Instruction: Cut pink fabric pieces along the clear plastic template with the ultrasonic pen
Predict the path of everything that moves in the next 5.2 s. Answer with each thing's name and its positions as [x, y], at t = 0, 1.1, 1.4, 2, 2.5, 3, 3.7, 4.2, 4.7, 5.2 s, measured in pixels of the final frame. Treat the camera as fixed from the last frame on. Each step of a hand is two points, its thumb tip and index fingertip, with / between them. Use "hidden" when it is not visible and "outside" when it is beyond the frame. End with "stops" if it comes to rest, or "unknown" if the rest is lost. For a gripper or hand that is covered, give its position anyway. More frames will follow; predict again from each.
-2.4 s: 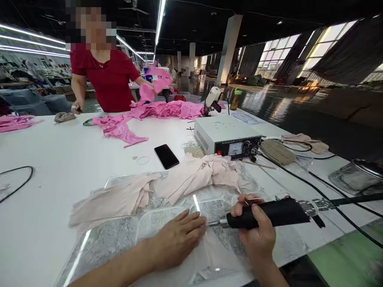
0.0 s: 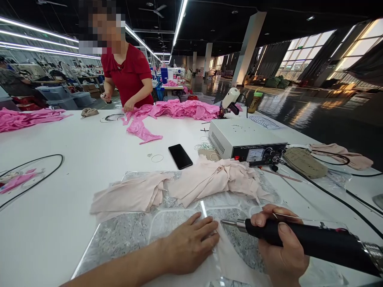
black ultrasonic cutting pen: [308, 241] [304, 238] [301, 237] [295, 234] [325, 256] [335, 269] [344, 280] [331, 264] [319, 252] [309, 241]
pale pink fabric piece: [220, 259] [220, 260] [220, 261] [218, 259] [221, 260] [224, 258] [227, 258] [228, 263] stops
left hand: [213, 250]/[219, 240] [214, 249]/[219, 239] [214, 249]/[220, 239] [214, 249]/[219, 239] [211, 250]/[222, 234] [217, 260]/[226, 236] [220, 264]/[228, 235] [229, 277]/[230, 241] [228, 280]/[231, 244] [226, 276]/[232, 243]
right hand: [279, 221]/[275, 214] [273, 220]/[272, 217] [271, 219]/[269, 216] [267, 217]/[266, 215] [299, 237]/[291, 230] [305, 246]/[295, 241] [308, 253]/[298, 247] unknown

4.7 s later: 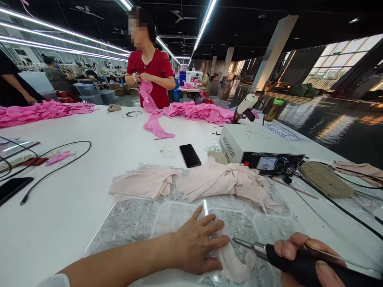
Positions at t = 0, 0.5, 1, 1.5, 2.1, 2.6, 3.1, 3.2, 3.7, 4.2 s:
black ultrasonic cutting pen: [321, 260] [312, 249] [320, 247] [319, 246] [317, 245] [320, 252] [319, 251] [319, 250] [339, 265] [333, 263]
left hand: [224, 273]/[230, 242] [222, 270]/[231, 241] [214, 262]/[231, 241] [214, 261]/[232, 245] [223, 268]/[234, 247] stops

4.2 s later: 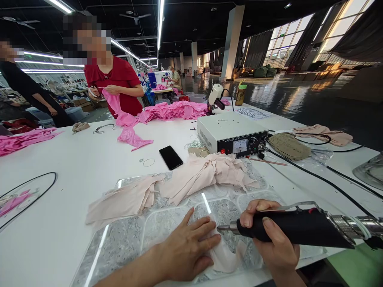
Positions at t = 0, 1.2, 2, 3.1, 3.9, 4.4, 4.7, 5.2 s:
black ultrasonic cutting pen: [291, 227] [307, 236] [319, 252] [309, 244] [293, 231] [314, 246] [314, 252] [317, 254]
pale pink fabric piece: [219, 253] [217, 255] [219, 258] [218, 258] [217, 256] [214, 252] [198, 242] [197, 246]
left hand: [214, 263]/[223, 240] [212, 262]/[221, 239] [207, 266]/[222, 245] [214, 269]/[224, 246] [208, 263]/[222, 244] [204, 256]/[217, 240] [214, 273]/[220, 250] [217, 278]/[223, 253]
right hand: [264, 216]/[260, 213] [275, 222]/[270, 218] [286, 237]/[278, 233] [279, 229]/[273, 223] [267, 219]/[263, 218] [287, 234]/[279, 230] stops

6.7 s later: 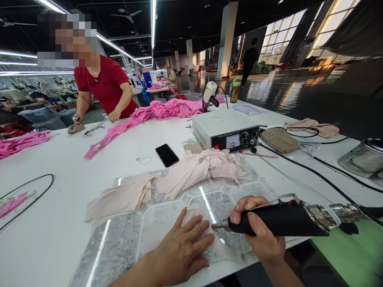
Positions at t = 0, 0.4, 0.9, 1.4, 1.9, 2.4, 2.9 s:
black ultrasonic cutting pen: [278, 221] [315, 245] [316, 249] [303, 242] [279, 230] [276, 229] [272, 226]
pale pink fabric piece: [189, 233] [183, 232] [184, 233] [179, 235] [178, 238] stops
left hand: [205, 263]/[215, 240] [204, 261]/[212, 235] [209, 265]/[218, 239] [213, 278]/[222, 243] [218, 284]/[221, 245] stops
right hand: [250, 209]/[249, 210] [285, 228]/[277, 223] [283, 233]/[277, 229] [283, 229]/[277, 225] [264, 223]/[260, 218] [258, 221]/[258, 221] [252, 219]/[251, 216]

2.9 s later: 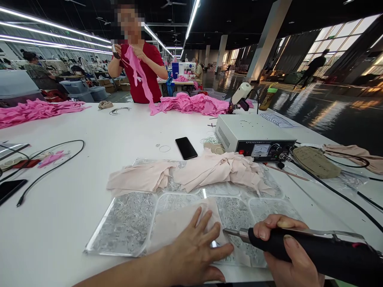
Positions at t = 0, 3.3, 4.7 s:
black ultrasonic cutting pen: [311, 249] hidden [362, 268]
pale pink fabric piece: [188, 227] [198, 212] [209, 235]
left hand: [226, 286]/[232, 249] [219, 226]/[219, 229] [224, 234]/[233, 216]

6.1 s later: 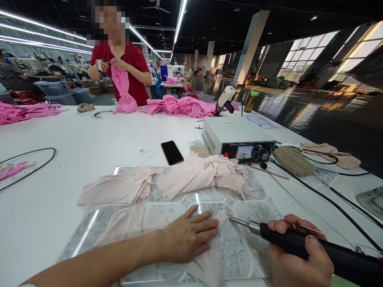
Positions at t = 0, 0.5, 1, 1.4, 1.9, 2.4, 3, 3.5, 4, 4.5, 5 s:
black ultrasonic cutting pen: [314, 249] [308, 246] [305, 241] [302, 237] [297, 236] [297, 237] [294, 237] [297, 237] [303, 244] [302, 245] [311, 244]
right hand: [304, 240]/[307, 234] [296, 236]/[299, 231] unknown

